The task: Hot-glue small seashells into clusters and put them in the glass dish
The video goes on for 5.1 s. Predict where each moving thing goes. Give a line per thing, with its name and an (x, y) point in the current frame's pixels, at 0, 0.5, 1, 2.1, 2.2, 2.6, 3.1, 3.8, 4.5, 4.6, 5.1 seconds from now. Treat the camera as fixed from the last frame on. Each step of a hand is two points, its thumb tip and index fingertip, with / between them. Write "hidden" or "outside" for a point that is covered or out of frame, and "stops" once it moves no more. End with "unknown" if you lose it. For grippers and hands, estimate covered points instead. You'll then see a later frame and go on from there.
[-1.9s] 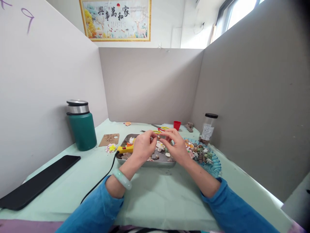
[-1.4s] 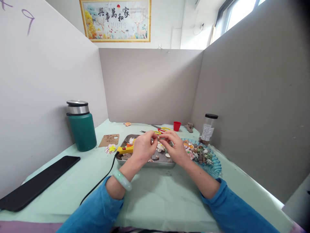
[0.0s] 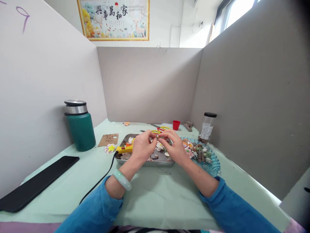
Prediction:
left hand: (155, 139)/(155, 140) (154, 139)/(155, 140) (155, 134)/(152, 134) (159, 138)/(156, 138) (159, 138)/(156, 138) (158, 136)/(156, 138) (158, 136)/(155, 139) (159, 136)/(156, 137) (159, 136)/(156, 137) (160, 137)/(157, 137) (162, 138)/(159, 134)

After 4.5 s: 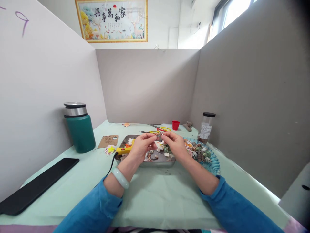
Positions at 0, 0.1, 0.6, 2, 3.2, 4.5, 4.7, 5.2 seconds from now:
left hand: (158, 137)/(156, 138) (159, 137)/(156, 138) (161, 139)/(159, 134) (159, 136)/(159, 134) (160, 138)/(162, 137) (161, 139)/(157, 139) (160, 139)/(157, 135) (159, 137)/(159, 136)

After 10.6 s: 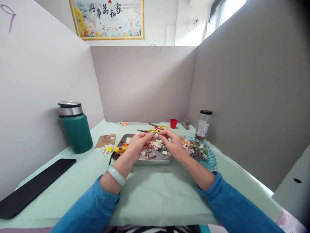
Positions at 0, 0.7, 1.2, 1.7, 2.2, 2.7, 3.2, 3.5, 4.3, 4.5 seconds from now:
left hand: (154, 133)/(155, 136) (157, 137)/(154, 134) (157, 136)/(154, 135) (159, 138)/(156, 134) (157, 137)/(155, 135) (156, 137)/(154, 135) stops

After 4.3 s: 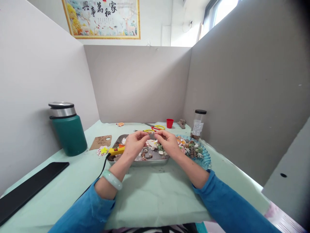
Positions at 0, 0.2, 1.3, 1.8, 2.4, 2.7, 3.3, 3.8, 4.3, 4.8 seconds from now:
small seashell cluster: (152, 135) (153, 134) (160, 133) (196, 138) (195, 143) (195, 143) (194, 140) (192, 142) stops
right hand: (156, 135)/(154, 136) (156, 135)/(155, 136) (165, 135)/(165, 136) (201, 138)/(200, 139) (200, 143)/(198, 144) (200, 144)/(197, 144) (201, 141)/(196, 141) (198, 142)/(192, 142) (199, 143)/(195, 143) (199, 143)/(195, 144)

